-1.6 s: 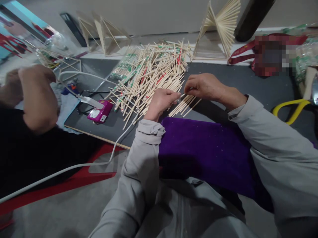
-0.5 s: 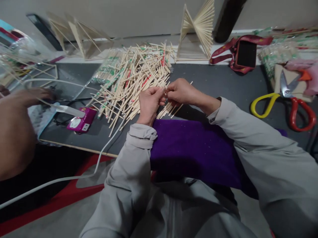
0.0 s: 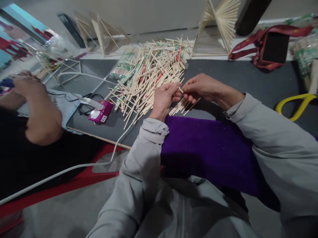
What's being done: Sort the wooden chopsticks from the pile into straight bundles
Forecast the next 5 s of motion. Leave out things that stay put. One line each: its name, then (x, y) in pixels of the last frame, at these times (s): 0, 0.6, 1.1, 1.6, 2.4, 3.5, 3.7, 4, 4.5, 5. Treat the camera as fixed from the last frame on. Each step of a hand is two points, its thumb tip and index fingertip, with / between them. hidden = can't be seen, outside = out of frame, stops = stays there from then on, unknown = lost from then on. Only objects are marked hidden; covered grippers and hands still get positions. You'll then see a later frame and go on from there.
wooden chopstick: (179, 88) (179, 88) (173, 80) (174, 78) (162, 80) (186, 94) (186, 95) (180, 94) hidden hidden
left hand: (180, 83)/(181, 87) (184, 83)/(183, 89) (180, 82)/(182, 84) (183, 83)/(183, 83) (168, 75)/(173, 77) (184, 104)/(183, 103) (182, 103)/(182, 103) (178, 99)/(176, 99) (171, 94)/(171, 94) (174, 95)/(175, 97)
right hand: (178, 92)/(184, 95) (178, 93)/(184, 97) (180, 90)/(186, 94) (180, 89)/(186, 92) (181, 82)/(189, 84) (200, 68)/(203, 76) (201, 68)/(204, 77) (204, 98)/(209, 99) (195, 100)/(198, 100) (196, 96)/(199, 98)

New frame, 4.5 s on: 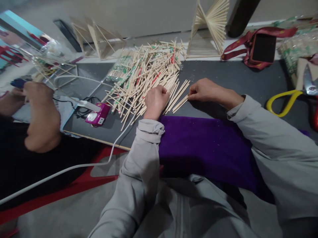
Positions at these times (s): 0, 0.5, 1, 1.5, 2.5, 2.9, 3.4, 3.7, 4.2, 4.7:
small bundle of wooden chopsticks: hidden hidden hidden (168, 87) (167, 87) (167, 85) (168, 88) (166, 84) (176, 92) (179, 90)
left hand: (166, 95)/(166, 95) (170, 95)/(170, 97) (170, 99)/(172, 101) (168, 84)/(169, 89) (170, 78)/(169, 85) (170, 80)/(169, 85) (174, 82)/(172, 87) (171, 78)/(169, 85) (175, 83)/(178, 89) unknown
right hand: (190, 99)/(192, 100) (190, 96)/(194, 98) (191, 96)/(194, 98) (181, 100)/(183, 102) (179, 92)/(185, 96) (183, 92)/(183, 95) (187, 95)/(185, 99) (185, 93)/(185, 95) (191, 79)/(191, 83) (192, 72)/(196, 73)

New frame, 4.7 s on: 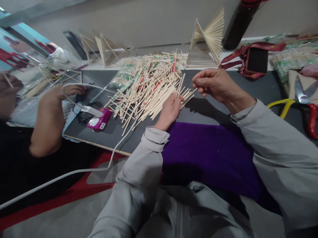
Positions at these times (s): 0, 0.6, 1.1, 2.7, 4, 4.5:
small bundle of wooden chopsticks: (180, 98) (182, 95) (191, 88) (161, 89) (176, 95) (192, 91)
right hand: (192, 82)/(195, 83) (190, 87)/(193, 85) (200, 83)/(205, 80) (235, 78)/(227, 79) (188, 100)/(186, 101) (197, 88)/(196, 88)

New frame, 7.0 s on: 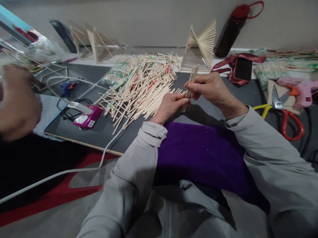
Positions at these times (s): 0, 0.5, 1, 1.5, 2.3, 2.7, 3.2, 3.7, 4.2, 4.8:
small bundle of wooden chopsticks: (190, 89) (193, 89) (186, 100) (186, 100) (159, 84) (160, 83) (169, 87) (170, 85) (167, 88) (174, 96)
wooden chopstick: hidden hidden hidden hidden hidden hidden hidden hidden (182, 83) (196, 72)
left hand: (189, 100)/(190, 106) (180, 93)/(180, 95) (187, 102)/(187, 106) (188, 105)/(187, 107) (165, 85)/(165, 90) (165, 84)/(165, 89) (175, 89)/(174, 94) (177, 89)/(176, 92) (173, 85)/(172, 89) (179, 97)/(179, 99)
right hand: (185, 87)/(188, 92) (190, 81)/(192, 84) (184, 94)/(187, 98) (183, 95)/(186, 101) (185, 94)/(186, 97) (185, 99)/(184, 102) (181, 97)/(180, 99) (178, 105)/(182, 105) (190, 94)/(191, 94) (210, 75)/(209, 75)

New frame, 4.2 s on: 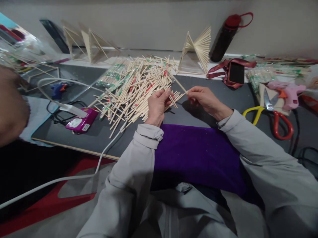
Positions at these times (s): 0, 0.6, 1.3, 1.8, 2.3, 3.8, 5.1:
small bundle of wooden chopsticks: (166, 91) (174, 99) (178, 102) (179, 103) (179, 103) stops
wooden chopstick: (181, 86) (193, 75) (191, 74) (191, 74) hidden (188, 74) (187, 74)
left hand: (172, 88)/(171, 92) (178, 100)/(178, 102) (184, 105)/(183, 106) (184, 106)/(183, 106) (184, 106)/(184, 106) (186, 108)/(185, 108) (186, 107)/(185, 110)
right hand: (188, 97)/(189, 97) (206, 78)/(206, 79) (205, 77)/(205, 77) (207, 77)/(207, 75) unknown

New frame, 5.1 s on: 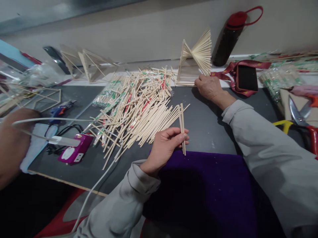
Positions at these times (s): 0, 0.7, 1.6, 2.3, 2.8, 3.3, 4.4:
left hand: (190, 134)/(188, 134) (188, 133)/(185, 131) (186, 132)/(185, 130) (187, 133)/(187, 132) (187, 133)/(186, 132) (185, 132)/(182, 130) (185, 131)/(183, 129)

